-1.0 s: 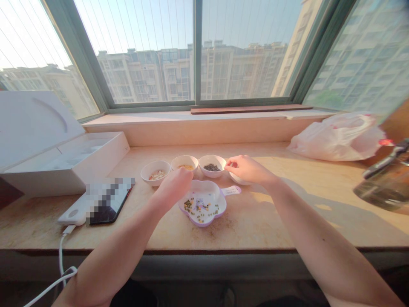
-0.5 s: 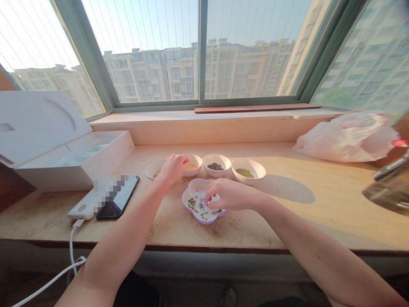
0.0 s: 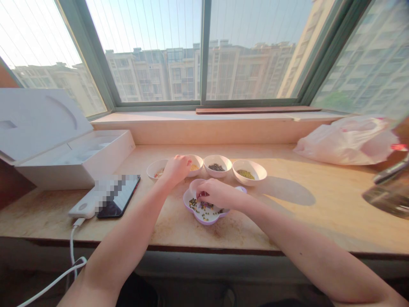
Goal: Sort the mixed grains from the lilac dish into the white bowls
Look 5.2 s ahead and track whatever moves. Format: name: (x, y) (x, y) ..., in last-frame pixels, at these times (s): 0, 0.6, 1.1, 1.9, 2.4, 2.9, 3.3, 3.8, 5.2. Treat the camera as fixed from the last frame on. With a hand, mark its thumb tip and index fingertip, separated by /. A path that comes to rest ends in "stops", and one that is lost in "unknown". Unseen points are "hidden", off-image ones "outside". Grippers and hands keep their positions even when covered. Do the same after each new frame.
pinch of green mung beans: (199, 198) (222, 166) (244, 165) hidden hidden hidden hidden hidden hidden
pinch of green mung beans: hidden hidden hidden hidden hidden (211, 208) (209, 206) (230, 168) (231, 165)
left hand: (187, 164)/(187, 170) (200, 176)/(200, 182) (206, 198)/(210, 193) (212, 196)/(208, 199) (209, 192)/(206, 181) (197, 185)/(197, 186) (193, 182)/(194, 185) unknown
right hand: (201, 200)/(199, 205) (223, 165)/(223, 170) (245, 168)/(244, 169) (222, 186)/(222, 189) (216, 200)/(215, 203) (215, 207)/(214, 213) (216, 206)/(216, 212) (230, 172)/(232, 171) (233, 167)/(230, 169)

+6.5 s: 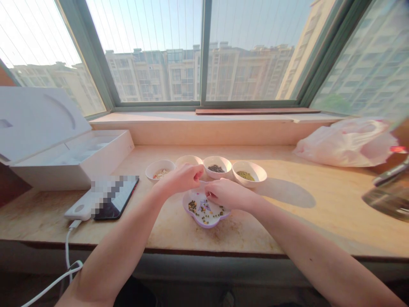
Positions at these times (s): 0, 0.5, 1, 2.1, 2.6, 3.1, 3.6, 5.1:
pinch of green mung beans: (208, 197) (232, 161) (242, 165) hidden hidden hidden hidden hidden
pinch of green mung beans: (192, 206) (192, 206) (192, 206) (192, 206) (195, 208) (195, 205) (212, 173) (219, 163)
left hand: (193, 182)/(194, 181) (201, 176)/(202, 174) (212, 161)/(215, 162) (201, 177)/(202, 184) (202, 178)/(202, 185) (202, 178)/(201, 186) (197, 175)/(196, 183) (205, 205)/(203, 211)
right hand: (208, 198)/(214, 205) (233, 163)/(232, 168) (245, 168)/(241, 168) (194, 208)/(199, 210) (196, 217)/(194, 201) (194, 206)/(202, 208) (209, 170)/(219, 182) (219, 164)/(219, 169)

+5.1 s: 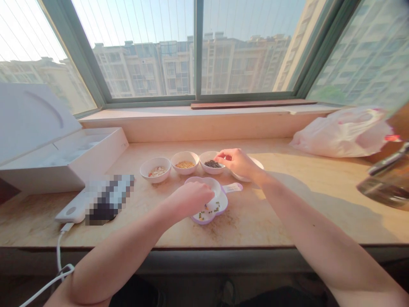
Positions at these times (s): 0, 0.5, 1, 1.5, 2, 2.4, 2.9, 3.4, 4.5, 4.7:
pinch of green mung beans: (215, 159) (216, 159) (212, 173) (208, 169) (238, 160) hidden hidden hidden hidden hidden
left hand: (203, 201)/(201, 208) (201, 192)/(212, 200) (205, 176)/(218, 172) (206, 173)/(211, 167) (203, 196)/(205, 203) (204, 183)/(214, 186) (207, 170)/(213, 167) (207, 175)/(209, 172) (207, 170)/(207, 175) (204, 167)/(206, 171)
right hand: (215, 160)/(216, 164) (215, 160)/(216, 164) (211, 177)/(215, 182) (207, 170)/(213, 177) (237, 162)/(241, 166) (230, 157)/(231, 161) (205, 168)/(207, 175) (211, 164)/(214, 170) (212, 165)/(212, 171) (207, 167)/(210, 177)

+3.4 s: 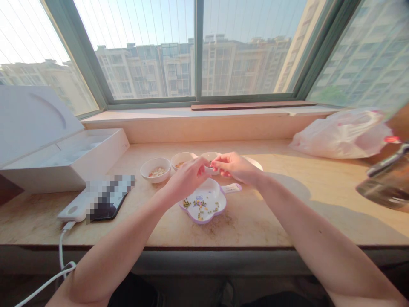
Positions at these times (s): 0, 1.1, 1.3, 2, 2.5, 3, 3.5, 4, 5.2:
left hand: (206, 176)/(209, 172) (206, 170)/(206, 175) (204, 167)/(205, 171) (200, 197)/(207, 179) (192, 188)/(196, 184) (185, 180)/(188, 187) (183, 160)/(186, 164) (184, 159)/(185, 159) (195, 187)/(197, 191)
right hand: (210, 164)/(214, 170) (211, 166)/(212, 172) (206, 167)/(209, 177) (226, 157)/(223, 159) (243, 165)/(239, 166) (236, 161)/(235, 163) (214, 169)/(212, 171) (188, 209)/(186, 200) (232, 155)/(234, 160)

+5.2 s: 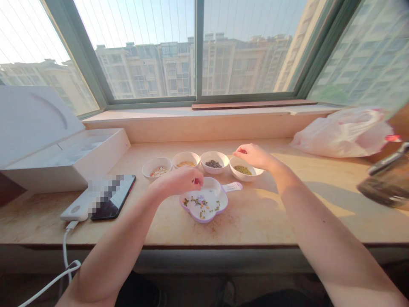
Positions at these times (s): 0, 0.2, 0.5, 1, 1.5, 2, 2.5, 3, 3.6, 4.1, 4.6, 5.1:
pinch of small mixed grains: hidden hidden hidden (202, 202) (203, 188) (206, 175) (209, 170) (208, 166) (207, 168) (237, 154) hidden hidden
left hand: (197, 186)/(199, 190) (194, 202)/(200, 202) (194, 197)/(197, 206) (199, 195)/(202, 203) (194, 189)/(201, 197) (201, 176)/(205, 182) (207, 169)/(209, 172) (196, 182)/(200, 179) (190, 179)/(191, 184) (196, 172)/(195, 180) (207, 174)/(204, 177) (209, 178)/(205, 180)
right hand: (233, 154)/(235, 159) (239, 157)/(241, 161) (238, 157)/(242, 160) (238, 157)/(241, 160) (237, 157)/(240, 160) (231, 152)/(231, 155) (207, 171)/(211, 178) (207, 167)/(209, 168) (208, 169)/(210, 170) (238, 155)/(237, 159) (221, 166)/(219, 166) (208, 180)/(211, 182)

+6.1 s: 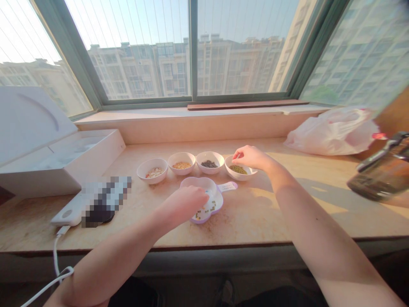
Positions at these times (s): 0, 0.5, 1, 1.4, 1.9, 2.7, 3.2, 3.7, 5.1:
pinch of green mung beans: hidden (203, 199) (201, 164) (202, 169) (206, 162) (235, 164) hidden hidden hidden
pinch of green mung beans: hidden hidden hidden hidden hidden (200, 200) (199, 169) (199, 169) (233, 166)
left hand: (194, 201)/(197, 211) (198, 196)/(206, 203) (204, 167)/(201, 150) (204, 170)/(200, 157) (195, 178)/(201, 179) (201, 199)/(200, 205) (198, 172)/(199, 170) (205, 169)/(198, 158) (198, 203)/(194, 205)
right hand: (233, 163)/(234, 163) (231, 158)/(234, 160) (207, 163)/(205, 159) (199, 172)/(197, 170) (206, 162)/(204, 163) (235, 166)/(235, 167) (210, 164)/(212, 164) (197, 171)/(197, 170) (233, 165)/(237, 169)

